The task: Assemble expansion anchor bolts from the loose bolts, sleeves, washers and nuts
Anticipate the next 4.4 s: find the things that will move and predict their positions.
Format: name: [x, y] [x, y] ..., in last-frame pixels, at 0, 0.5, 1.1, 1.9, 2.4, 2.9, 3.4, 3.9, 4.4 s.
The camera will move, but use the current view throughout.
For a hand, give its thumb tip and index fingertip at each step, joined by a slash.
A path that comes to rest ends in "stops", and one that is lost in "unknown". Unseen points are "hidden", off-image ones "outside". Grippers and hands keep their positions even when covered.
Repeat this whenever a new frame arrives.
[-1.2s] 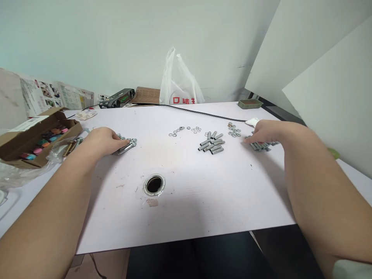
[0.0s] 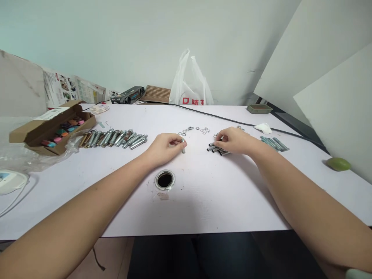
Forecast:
silver threaded bolt: [183, 147] [184, 142] [185, 144] [184, 145] [183, 146] [182, 145] [180, 143] [176, 141] [177, 140]
metal expansion sleeve: [214, 144] [209, 140] [187, 137] [187, 138] [184, 142] [182, 146] [180, 143] [176, 141] [177, 141]
left hand: [187, 143]/[186, 147] [189, 150]/[184, 154] [189, 150]/[183, 155] [189, 151]/[186, 154] [188, 151]/[183, 155] [188, 153]/[185, 151] [186, 148]/[181, 149] [183, 147]/[177, 148] [183, 147]/[176, 148]
right hand: [215, 144]/[218, 145] [211, 142]/[216, 144] [189, 134]/[188, 137] [194, 126]/[194, 133] [194, 124]/[192, 126] [203, 133]/[205, 135] [196, 131]/[201, 133] [183, 136]/[185, 136] [182, 137]/[186, 138]

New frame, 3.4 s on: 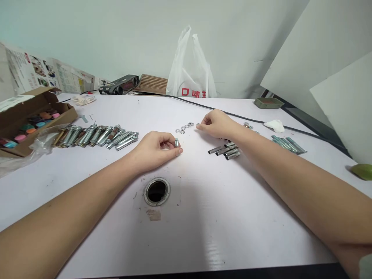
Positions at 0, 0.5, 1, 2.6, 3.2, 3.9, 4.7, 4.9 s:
silver threaded bolt: [177, 143] [172, 141] [172, 141] [170, 142] [169, 141] [167, 144] [168, 144] [171, 145]
metal expansion sleeve: [177, 144] [172, 142] [172, 142] [168, 144] [168, 143] hidden hidden hidden
small flat washer: hidden [180, 132] [181, 131] [170, 142] [169, 141] [167, 144] hidden hidden
silver hex nut: hidden hidden hidden hidden [246, 133] [168, 140] [169, 142] [172, 143]
left hand: [184, 150]/[178, 151] [181, 149]/[172, 150] [180, 149]/[172, 150] [179, 150]/[168, 152] [178, 151]/[169, 151] [175, 153]/[167, 152] [178, 152]/[173, 152] [178, 154]/[169, 154]
right hand: [196, 128]/[202, 131] [181, 134]/[183, 134] [180, 135]/[184, 136] [214, 125]/[218, 137] [249, 138]/[250, 138] [169, 147]/[170, 141] [169, 148]/[165, 143] [168, 152]/[172, 139]

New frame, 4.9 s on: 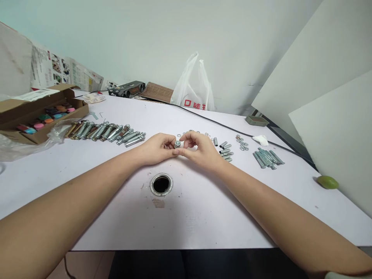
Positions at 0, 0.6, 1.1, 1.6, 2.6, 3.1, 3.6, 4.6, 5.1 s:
silver threaded bolt: [177, 145] [175, 144] [176, 145] [170, 140] [129, 136] hidden hidden hidden hidden
silver hex nut: [178, 143] [175, 142] [176, 144] [170, 139] hidden hidden hidden hidden hidden
silver threaded bolt: hidden hidden hidden hidden [258, 159] [203, 150] [179, 143] [182, 144] [183, 145]
metal expansion sleeve: hidden hidden hidden hidden [211, 154] [211, 154] [209, 156] [188, 135] [184, 140]
left hand: [182, 153]/[174, 153] [182, 152]/[174, 152] [182, 153]/[172, 152] [174, 144]/[162, 146] [141, 132]/[129, 132] [188, 148]/[183, 144] [186, 152]/[180, 151] [190, 154]/[183, 151] [189, 153]/[182, 151]
right hand: [175, 150]/[178, 141] [188, 134]/[190, 155] [194, 131]/[194, 151] [204, 133]/[213, 157] [250, 154]/[260, 148] [208, 143]/[214, 150] [208, 155]/[213, 153] [196, 136]/[191, 136] [187, 135]/[182, 132]

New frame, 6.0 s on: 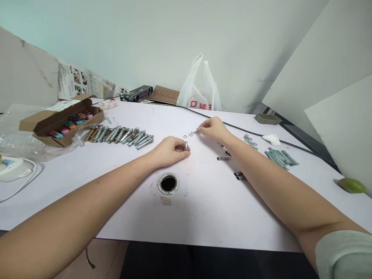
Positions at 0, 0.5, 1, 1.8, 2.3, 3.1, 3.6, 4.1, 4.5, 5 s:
small flat washer: [198, 130] [186, 140] [186, 146] [187, 145] [185, 147] stops
small spring washer: hidden hidden [213, 132] [187, 138] [185, 145] hidden hidden hidden hidden hidden
silver hex nut: hidden hidden hidden hidden hidden hidden [245, 139] [240, 142] [220, 132] [184, 143]
left hand: [192, 155]/[190, 155] [191, 155]/[187, 155] [191, 155]/[187, 156] [194, 152]/[189, 152] [191, 156]/[189, 154] [189, 154]/[185, 152] [189, 155]/[186, 154] [189, 155]/[185, 154] [189, 156]/[185, 155] [189, 157]/[183, 157]
right hand: [199, 131]/[199, 132] [188, 141]/[187, 143] [212, 133]/[216, 133] [187, 137]/[196, 144] [205, 126]/[215, 132] [225, 134]/[232, 132] [244, 143]/[251, 139] [240, 144]/[245, 142] [221, 138]/[221, 134] [190, 146]/[180, 147]

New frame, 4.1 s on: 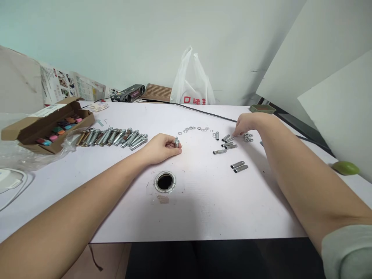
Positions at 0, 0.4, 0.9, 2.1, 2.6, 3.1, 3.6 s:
silver threaded bolt: [177, 143] [176, 142] [177, 143] [176, 144] [175, 142] [117, 135] [116, 135]
silver hex nut: [235, 135] [214, 126] [177, 140] [176, 141] [175, 139] hidden hidden
left hand: [184, 152]/[181, 151] [184, 152]/[181, 151] [184, 153]/[178, 154] [184, 153]/[181, 152] [181, 150]/[176, 151] [124, 129]/[114, 135] [126, 134]/[114, 136]
right hand: [236, 137]/[240, 134] [215, 131]/[215, 128] [183, 143]/[174, 144] [196, 117]/[199, 143] [197, 117]/[204, 143] [243, 164]/[242, 155] [238, 170]/[237, 167]

